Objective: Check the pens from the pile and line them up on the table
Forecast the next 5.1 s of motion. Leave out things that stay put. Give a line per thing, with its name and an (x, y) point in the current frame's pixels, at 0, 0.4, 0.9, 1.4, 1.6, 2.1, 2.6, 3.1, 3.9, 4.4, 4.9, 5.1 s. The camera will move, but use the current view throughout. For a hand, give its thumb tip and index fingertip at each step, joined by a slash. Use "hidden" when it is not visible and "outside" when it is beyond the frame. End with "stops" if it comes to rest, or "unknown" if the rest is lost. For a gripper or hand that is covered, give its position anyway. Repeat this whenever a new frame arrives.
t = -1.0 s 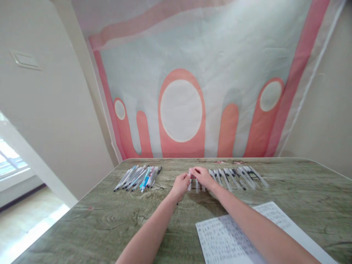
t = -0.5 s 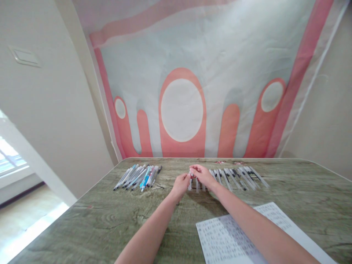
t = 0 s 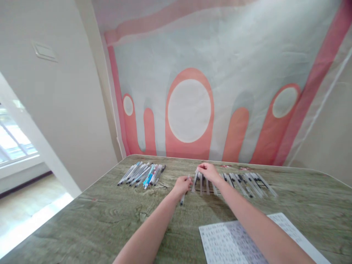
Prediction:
clear-barreled pen: (185, 191) (184, 187) (183, 185) (187, 186) (189, 187) (189, 186) (188, 185) (184, 182) (184, 183) (183, 182) (178, 174) (180, 171)
left hand: (193, 178)/(193, 182) (189, 178)/(190, 179) (187, 174)/(188, 177) (192, 176)/(195, 178) (194, 177)/(196, 181) (194, 177)/(198, 180) (192, 175)/(195, 179) (187, 172)/(190, 174) (187, 172)/(190, 174) (182, 171)/(184, 171) (173, 170)/(173, 169) (178, 170)/(178, 168)
right hand: (199, 168)/(198, 168) (195, 169)/(195, 171) (188, 183)/(190, 183) (197, 172)/(195, 175) (197, 170)/(195, 173) (197, 170)/(197, 174) (195, 169)/(195, 173) (196, 169)/(196, 171) (192, 174)/(193, 175) (192, 172)/(192, 174) (187, 178)/(189, 185) (189, 177)/(191, 183)

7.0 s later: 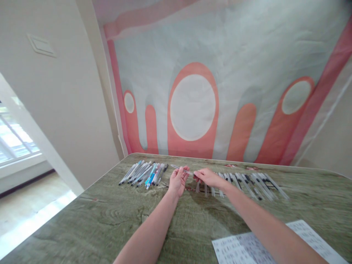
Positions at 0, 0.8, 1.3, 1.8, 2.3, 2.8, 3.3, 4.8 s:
clear-barreled pen: (183, 170) (182, 170) (182, 170) (181, 170) (182, 170) (173, 169) (179, 171) (191, 176)
thin pen refill: hidden hidden hidden hidden hidden (191, 173) (199, 166) hidden
left hand: (182, 169)/(181, 171) (182, 169)/(181, 170) (182, 168)/(181, 171) (180, 168)/(179, 170) (181, 169)/(180, 170) (173, 167)/(174, 169) (179, 168)/(180, 171) (192, 179)/(194, 173)
right hand: (194, 173)/(196, 181) (194, 175)/(195, 180) (193, 177)/(195, 178) (197, 177)/(197, 179) (195, 176)/(194, 179) (201, 177)/(202, 180) (213, 170)/(213, 173) (201, 172)/(198, 171)

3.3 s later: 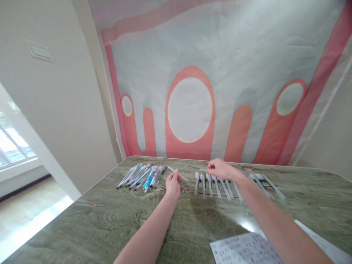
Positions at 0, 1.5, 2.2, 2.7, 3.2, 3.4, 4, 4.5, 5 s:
clear-barreled pen: (177, 174) (188, 178) (191, 180) (192, 180) (191, 181) (191, 181) (189, 185) stops
left hand: (177, 170)/(178, 173) (190, 181)/(191, 175) (191, 183)/(193, 177) (191, 183)/(194, 178) (192, 185)/(193, 178) (192, 185)/(193, 179) (168, 175)/(169, 171) (158, 175)/(155, 175) (157, 177)/(155, 177)
right hand: (210, 172)/(210, 175) (199, 174)/(196, 173) (196, 177)/(196, 177) (199, 175)/(196, 176) stops

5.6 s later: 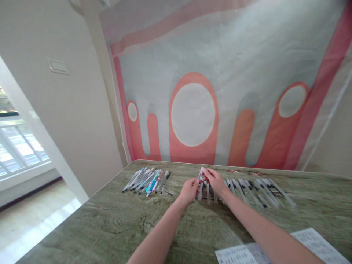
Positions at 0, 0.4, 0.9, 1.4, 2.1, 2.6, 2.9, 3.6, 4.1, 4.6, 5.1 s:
clear-barreled pen: (198, 180) (191, 191) (191, 186) (191, 186) hidden hidden hidden (184, 192) (184, 193) (182, 193) (181, 193)
left hand: (199, 181)/(202, 186) (196, 177)/(199, 184) (196, 178)/(197, 185) (195, 177)/(198, 185) (193, 204)/(190, 193) (195, 201)/(190, 193) (197, 201)/(192, 192) (190, 178)/(194, 182) (192, 179)/(194, 185) (186, 180)/(190, 182) (185, 180)/(188, 182)
right hand: (205, 170)/(201, 173) (199, 175)/(196, 176) (197, 175)/(195, 179) (196, 174)/(195, 178) (194, 174)/(194, 175) (195, 175)/(194, 175) (195, 176)/(193, 174) (191, 175)/(189, 177) (191, 176)/(191, 179) (194, 176)/(195, 178) (194, 180)/(194, 181)

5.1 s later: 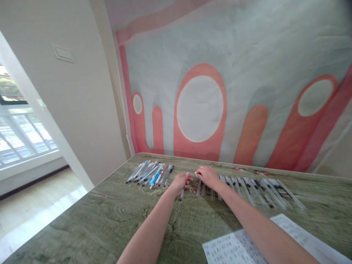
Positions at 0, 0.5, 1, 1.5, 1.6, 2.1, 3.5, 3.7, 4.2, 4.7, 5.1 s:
clear-barreled pen: (184, 187) (184, 187) (184, 186) (186, 180) (180, 171) (185, 168) stops
left hand: (189, 175)/(192, 177) (189, 175)/(192, 177) (190, 174)/(193, 176) (186, 168)/(189, 168) (178, 165)/(179, 164) (183, 167)/(184, 164) (182, 167)/(181, 169) stops
right hand: (198, 175)/(198, 176) (198, 174)/(193, 174) (199, 172)/(195, 172) (194, 170)/(194, 174) (190, 175)/(191, 182) (192, 175)/(195, 181) (194, 172)/(195, 178) (194, 172)/(195, 178) (195, 172)/(196, 180) (194, 176)/(196, 178) (194, 176)/(196, 178)

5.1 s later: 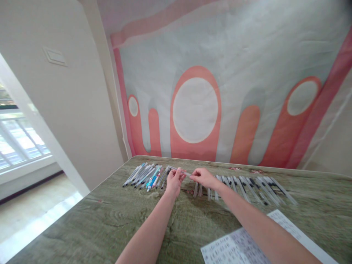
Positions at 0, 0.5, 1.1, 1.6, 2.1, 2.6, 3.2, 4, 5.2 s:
clear-barreled pen: (180, 171) (178, 172) (180, 172) (176, 171) (169, 170) (185, 178) (191, 183) (192, 180) (189, 184)
left hand: (180, 169)/(179, 172) (177, 169)/(176, 172) (180, 170)/(179, 172) (177, 169)/(178, 171) (170, 168)/(172, 170) (187, 178)/(185, 175) (191, 180)/(187, 177) (192, 182)/(193, 177) (164, 176)/(163, 172)
right hand: (190, 177)/(193, 179) (193, 179)/(193, 180) (192, 179)/(192, 182) (195, 182)/(197, 186) (203, 194)/(204, 195) (200, 188)/(202, 192) (195, 181)/(195, 183) (196, 177)/(194, 174) (198, 174)/(195, 173)

